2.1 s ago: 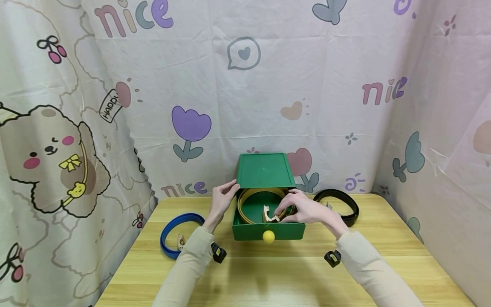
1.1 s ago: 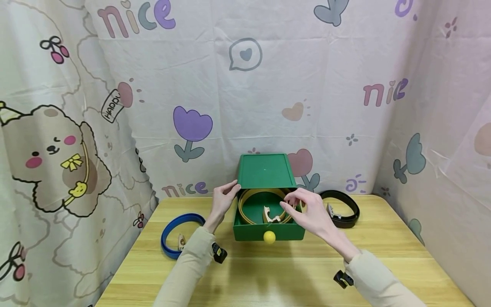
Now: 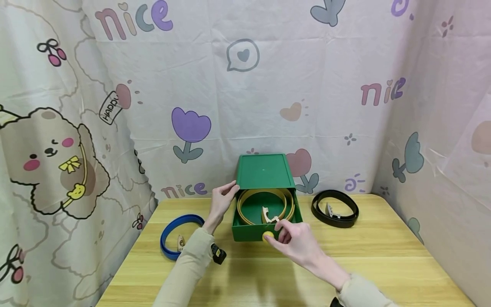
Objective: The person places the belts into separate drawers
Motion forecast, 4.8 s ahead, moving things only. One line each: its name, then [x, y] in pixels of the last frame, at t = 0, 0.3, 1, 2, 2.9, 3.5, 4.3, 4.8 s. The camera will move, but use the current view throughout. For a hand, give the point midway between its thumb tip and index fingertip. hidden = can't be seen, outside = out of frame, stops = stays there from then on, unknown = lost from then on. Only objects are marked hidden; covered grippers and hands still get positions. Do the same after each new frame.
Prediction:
green drawer with yellow knob: [268, 225] [268, 226] [267, 225] [267, 222] [267, 217] [266, 214] [266, 211] [266, 210]
right hand: [266, 239] [264, 241] [260, 244] [262, 240] [261, 233] [262, 229] [262, 225] [261, 224]

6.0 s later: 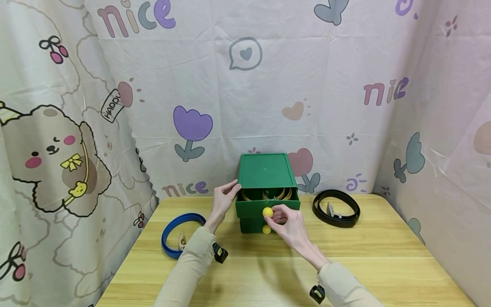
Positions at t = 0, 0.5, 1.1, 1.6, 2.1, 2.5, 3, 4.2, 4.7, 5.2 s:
right hand: [263, 218] [262, 216] [262, 213] [262, 211] [263, 209] [262, 207] [262, 205] stops

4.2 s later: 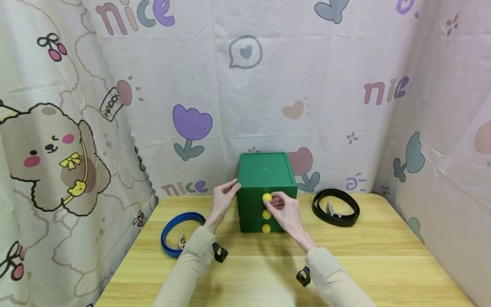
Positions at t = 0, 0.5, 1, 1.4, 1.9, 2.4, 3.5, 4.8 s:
right hand: [262, 202] [262, 201] [262, 201] [263, 202] [263, 217] [261, 218] [261, 220] [261, 222]

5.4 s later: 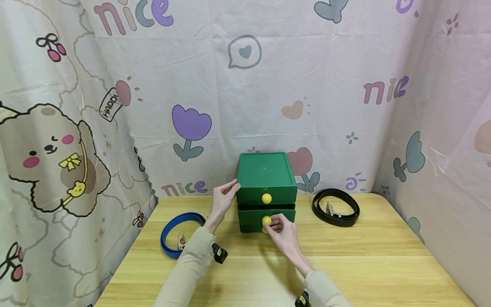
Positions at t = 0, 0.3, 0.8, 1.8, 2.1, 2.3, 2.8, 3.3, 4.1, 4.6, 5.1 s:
green drawer with yellow knob: [266, 216] [266, 217] [267, 217] [267, 219] [267, 220] [267, 220] [268, 220] [268, 221] [267, 223] stops
right hand: [261, 225] [261, 227] [261, 230] [262, 233] [263, 235] [264, 236] [263, 236] [263, 238] [264, 242] [264, 246] [265, 249]

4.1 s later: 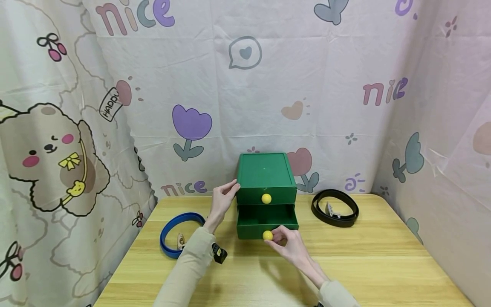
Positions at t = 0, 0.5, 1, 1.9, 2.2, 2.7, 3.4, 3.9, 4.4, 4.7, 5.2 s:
green drawer with yellow knob: [267, 223] [268, 225] [268, 227] [268, 229] [268, 230] [268, 232] stops
right hand: [264, 242] [264, 246] [265, 249] [265, 255] [265, 257] [266, 261] [266, 265] [266, 267] [266, 269] [266, 270] [276, 263]

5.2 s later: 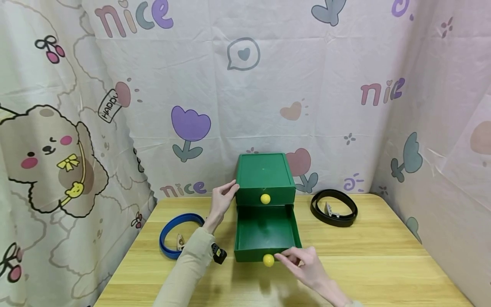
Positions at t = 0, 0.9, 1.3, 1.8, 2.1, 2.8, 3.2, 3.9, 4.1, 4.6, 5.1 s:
right hand: [275, 264] [327, 214] [332, 216] [330, 217] [329, 217] [327, 220] [328, 222] [329, 223] stops

